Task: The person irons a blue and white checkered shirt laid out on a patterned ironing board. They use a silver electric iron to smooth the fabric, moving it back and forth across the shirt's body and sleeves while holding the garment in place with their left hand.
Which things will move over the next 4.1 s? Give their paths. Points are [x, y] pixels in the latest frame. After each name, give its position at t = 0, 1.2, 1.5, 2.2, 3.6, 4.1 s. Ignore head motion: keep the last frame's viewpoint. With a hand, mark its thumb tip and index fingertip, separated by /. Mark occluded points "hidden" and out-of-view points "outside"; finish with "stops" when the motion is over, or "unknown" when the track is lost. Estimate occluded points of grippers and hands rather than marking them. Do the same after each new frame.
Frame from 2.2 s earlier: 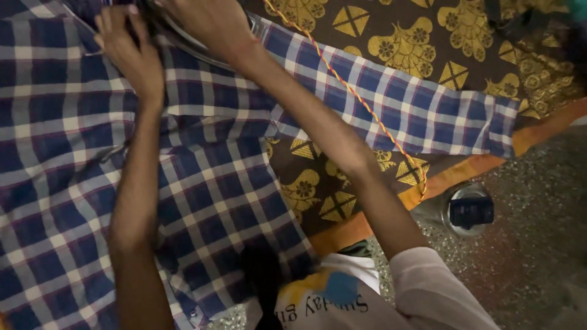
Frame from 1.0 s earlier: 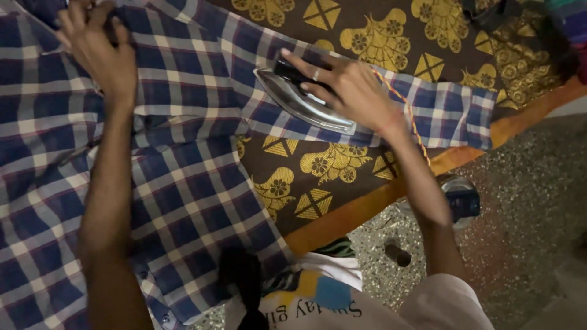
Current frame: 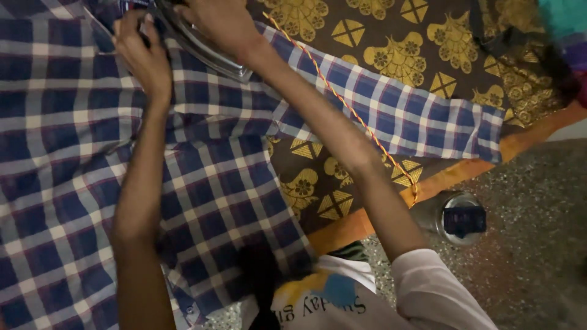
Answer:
silver electric iron with black handle: [204, 39] [296, 82] [194, 38] [326, 101] [212, 46] [349, 106]
left hand: [148, 18]/[146, 16] [133, 26]/[131, 15] [140, 22]/[133, 14] [151, 42]/[145, 11] [158, 33]/[151, 20] [163, 34]/[162, 29]
right hand: [180, 15]/outside [281, 63]/[269, 31] [162, 2]/outside [319, 95]/[313, 62] [189, 30]/[194, 16] [346, 105]/[338, 73]

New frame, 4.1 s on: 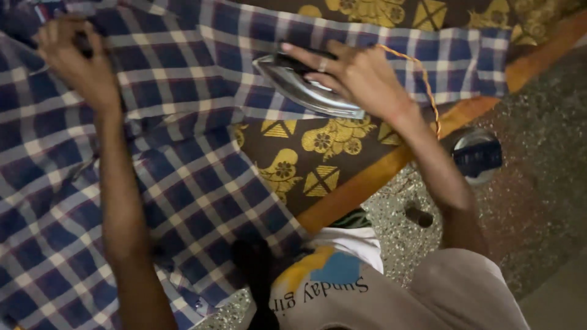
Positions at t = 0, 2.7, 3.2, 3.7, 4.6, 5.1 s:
silver electric iron with black handle: [310, 83] [339, 73] hidden hidden [321, 76] [251, 71]
left hand: [92, 34]/[89, 27] [94, 67]/[68, 34] [87, 50]/[61, 22] [85, 52]/[56, 26] [88, 57]/[62, 45] [87, 39]/[59, 32]
right hand: [307, 83]/[290, 48] [341, 69]/[328, 34] unknown

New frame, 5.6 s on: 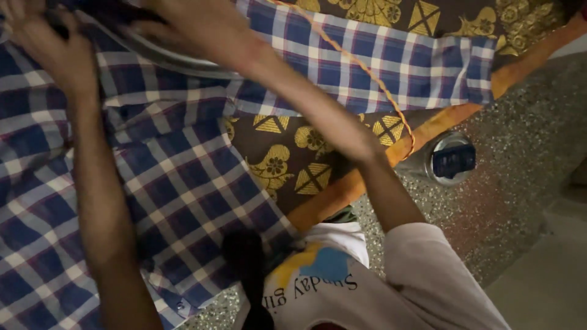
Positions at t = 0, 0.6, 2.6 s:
silver electric iron with black handle: [170, 44] [332, 76] [362, 82]
left hand: [63, 17]/[45, 2] [76, 25]/[61, 2] [81, 36]/[74, 33]
right hand: [139, 30]/[131, 6] [337, 68]/[330, 34] [365, 75]/[367, 41]

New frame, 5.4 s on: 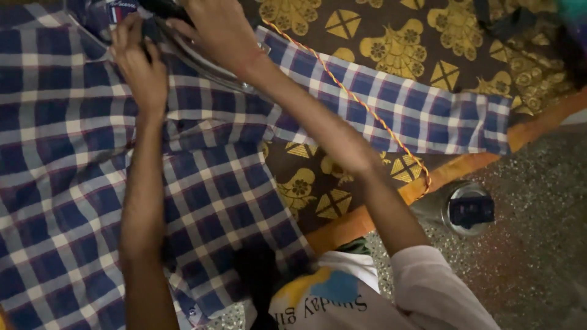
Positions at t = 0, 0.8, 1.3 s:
silver electric iron with black handle: hidden [367, 125] [267, 74]
left hand: [146, 43]/[140, 17] [148, 47]/[143, 26] [114, 20]/[96, 2]

